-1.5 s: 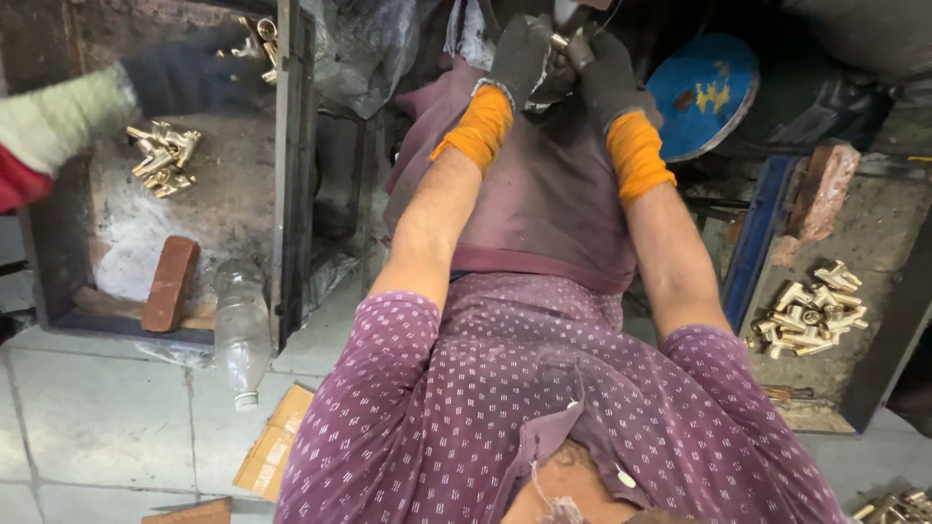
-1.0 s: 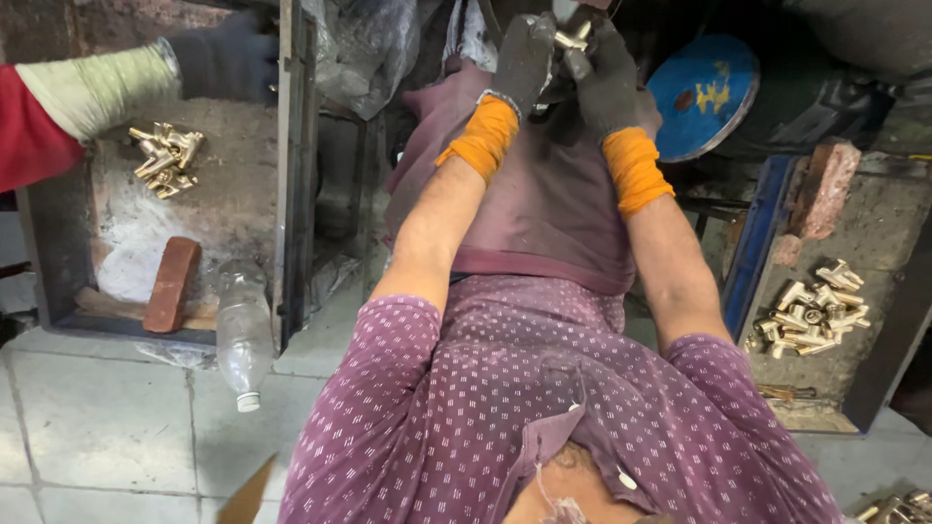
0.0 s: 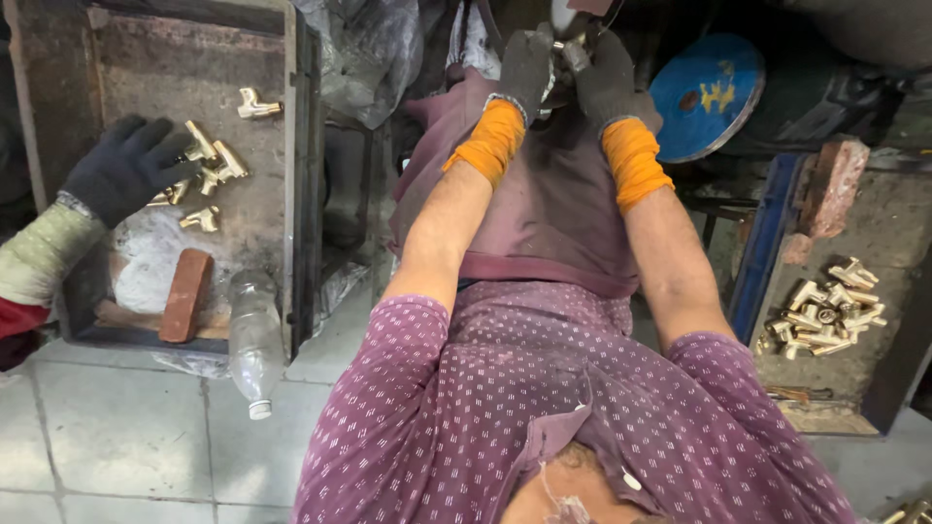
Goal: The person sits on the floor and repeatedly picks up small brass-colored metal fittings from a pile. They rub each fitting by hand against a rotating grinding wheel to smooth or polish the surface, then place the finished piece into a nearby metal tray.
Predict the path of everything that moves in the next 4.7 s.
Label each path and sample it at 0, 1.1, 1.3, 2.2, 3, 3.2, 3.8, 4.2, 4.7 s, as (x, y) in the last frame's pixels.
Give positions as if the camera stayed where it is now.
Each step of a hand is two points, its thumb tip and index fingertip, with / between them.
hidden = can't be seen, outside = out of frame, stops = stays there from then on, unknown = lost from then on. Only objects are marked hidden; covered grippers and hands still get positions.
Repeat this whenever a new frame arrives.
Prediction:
brass tee fitting: (562, 45) (585, 92) (590, 90) (582, 15) (568, 19) (567, 21) (564, 18) (582, 47) (586, 103)
left hand: (544, 29)/(545, 42) (551, 84)/(559, 69) (558, 92)/(565, 72) (561, 4)/(557, 2) (554, 6)/(552, 11) (552, 15)/(548, 9) outside/(550, 15) (546, 47)/(549, 45) (550, 114)/(555, 89)
right hand: (570, 47)/(584, 37) (586, 114)/(614, 58) (588, 112)/(613, 57) (583, 34)/(587, 11) (587, 23)/(589, 23) (588, 21)/(585, 29) (583, 18)/(574, 34) (592, 62)/(578, 56) (597, 126)/(596, 90)

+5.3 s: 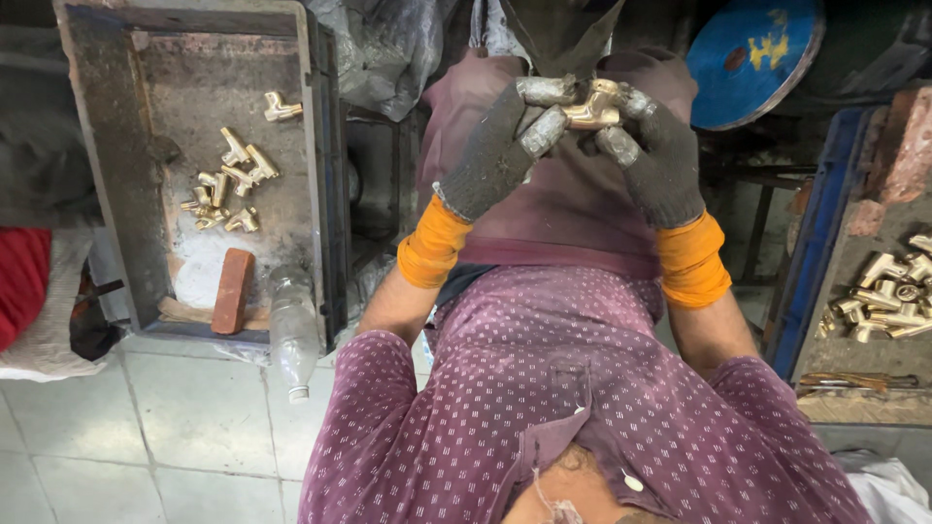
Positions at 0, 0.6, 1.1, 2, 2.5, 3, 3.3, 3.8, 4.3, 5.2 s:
brass tee fitting: (594, 108) (598, 102) (587, 18) (574, 30) (573, 24) (556, 89) (467, 95) hidden hidden hidden
left hand: (557, 128)/(562, 94) (565, 120)/(568, 85) (568, 24)/(562, 14) (557, 11)/(559, 23) (554, 5)/(550, 11) (534, 104)/(532, 81) (446, 130)/(443, 109) (266, 148)/(260, 153) (251, 140)/(248, 144) (280, 144)/(267, 136)
right hand: (602, 131)/(604, 90) (607, 122)/(617, 81) (595, 40)/(614, 18) (589, 35)/(599, 38) (583, 28)/(588, 34) (567, 109)/(566, 74) (575, 121)/(577, 104) (587, 115)/(590, 101) (581, 140)/(580, 126) (573, 126)/(578, 113)

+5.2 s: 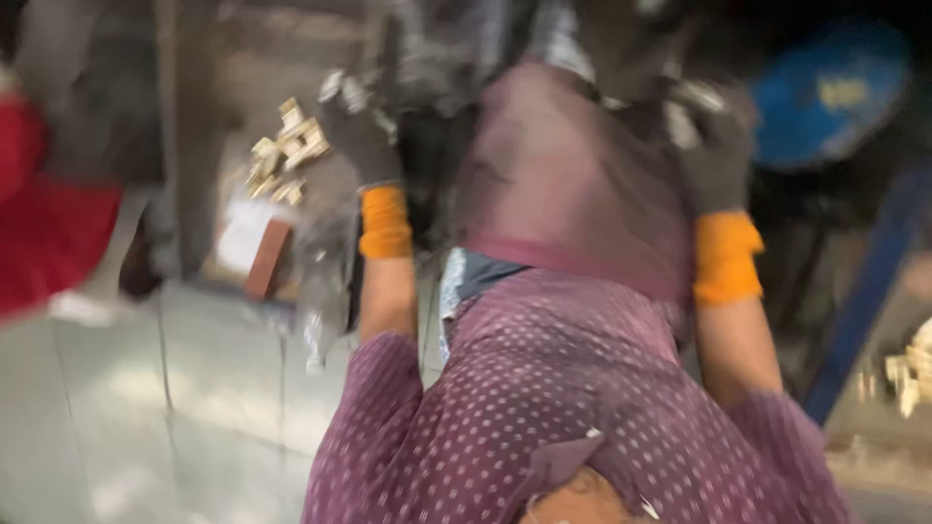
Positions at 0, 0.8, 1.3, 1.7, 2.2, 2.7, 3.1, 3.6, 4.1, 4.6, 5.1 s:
brass tee fitting: hidden hidden hidden hidden hidden hidden outside (706, 97) outside outside outside
worn reddish polishing compound bar: hidden hidden hidden hidden hidden hidden hidden hidden hidden outside (688, 49)
left hand: (356, 90)/(344, 80) (553, 93)/(568, 53) (565, 79)/(581, 39) (568, 82)/(588, 40) (563, 81)/(579, 41) (569, 82)/(589, 38) (613, 72)/(625, 37) (686, 108)/(703, 83) outside (628, 1)/outside outside/(641, 6)
right hand: (672, 111)/(680, 97) (901, 304)/(914, 301) (856, 313)/(868, 304) (873, 301)/(884, 298) (869, 301)/(883, 293) (860, 297)/(877, 288) outside (737, 121)/(741, 99) outside outside (682, 36)/(705, 26)

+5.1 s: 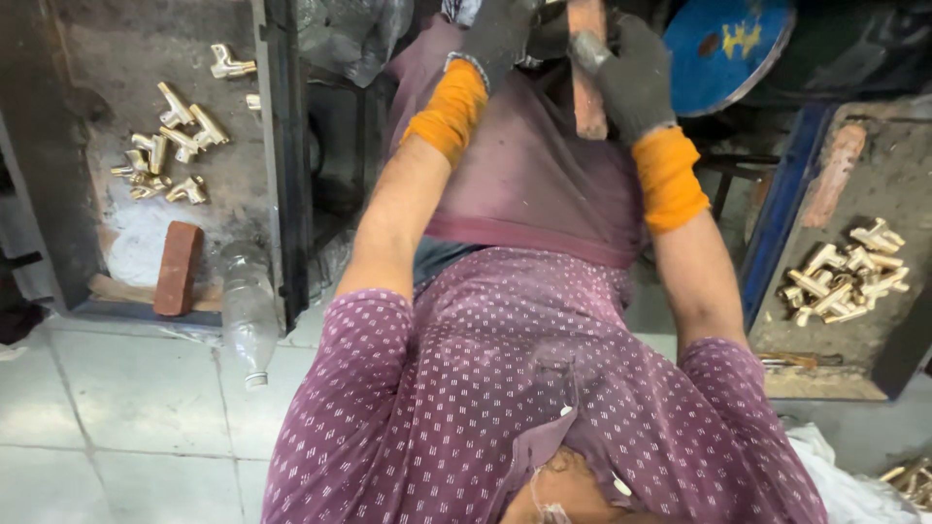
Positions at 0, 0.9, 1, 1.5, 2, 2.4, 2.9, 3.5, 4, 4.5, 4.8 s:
brass tee fitting: outside outside outside outside (559, 1) outside outside outside outside outside outside
worn reddish polishing compound bar: (588, 65) (746, 45) (807, 54) (922, 58) (840, 148) stops
left hand: outside/(538, 3) outside outside outside (521, 11)/(530, 6) (531, 6)/(532, 9) outside outside outside outside outside
right hand: (581, 38)/(600, 24) (750, 20)/(729, 15) (810, 25)/(795, 26) (854, 86)/(901, 65) (804, 45)/(840, 19) outside outside outside outside outside outside

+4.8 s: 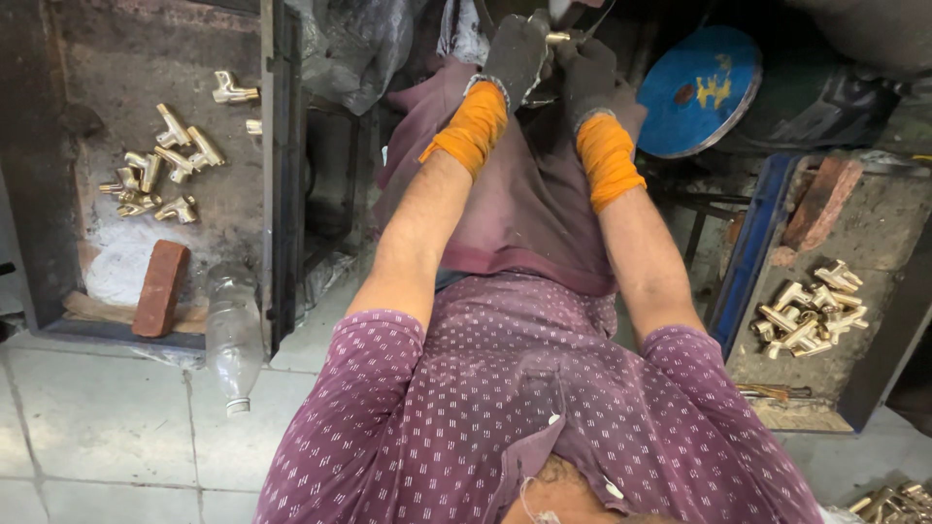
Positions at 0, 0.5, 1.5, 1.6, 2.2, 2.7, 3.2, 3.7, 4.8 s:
left hand: (544, 12)/(547, 40) (535, 10)/(545, 39) (539, 18)/(550, 24) (544, 18)/(551, 15) (543, 7)/(548, 41) (547, 20)/(557, 11) (546, 18)/(549, 21) (535, 11)/(536, 28) (539, 18)/(541, 38)
right hand: (564, 41)/(558, 34) (559, 38)/(557, 42) (561, 45)/(581, 30) (563, 50)/(584, 35) (564, 36)/(559, 30) (568, 52)/(587, 29) (567, 51)/(585, 37) (569, 41)/(582, 30) (566, 44)/(582, 38)

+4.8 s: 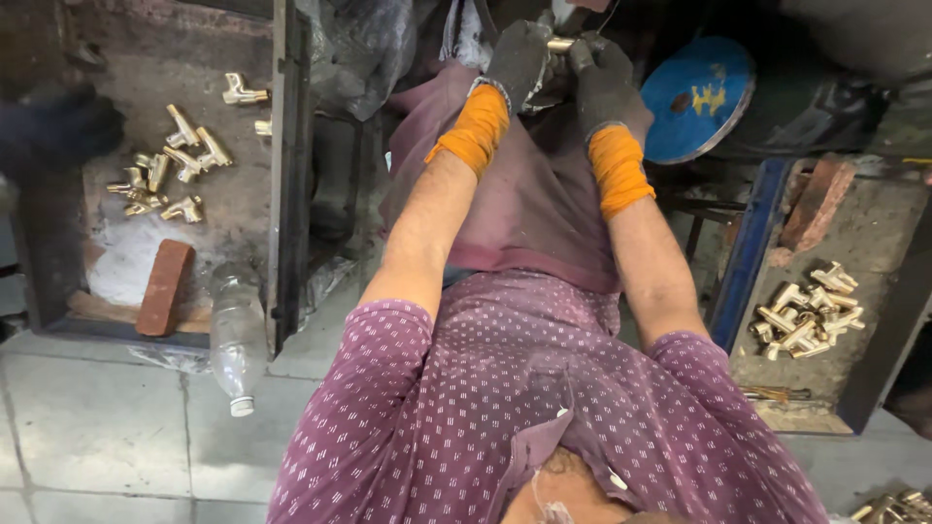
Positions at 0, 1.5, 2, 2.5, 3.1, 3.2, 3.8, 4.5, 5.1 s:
brass tee fitting: (559, 45) (603, 92) (586, 89) (566, 38) (564, 34) (568, 36) (557, 36) (566, 29) (549, 33)
left hand: (548, 20)/(550, 40) (500, 81)/(505, 48) (552, 81)/(562, 63) (539, 37)/(536, 39) (540, 26)/(539, 37) (539, 26)/(536, 30) (536, 24)/(536, 33) (537, 21)/(534, 20) (531, 21)/(531, 24)
right hand: (577, 45)/(592, 39) (610, 122)/(627, 60) (590, 108)/(595, 74) (579, 54)/(608, 48) (569, 47)/(586, 44) (570, 54)/(591, 42) (579, 31)/(598, 36) (560, 50)/(593, 18) (563, 41)/(599, 31)

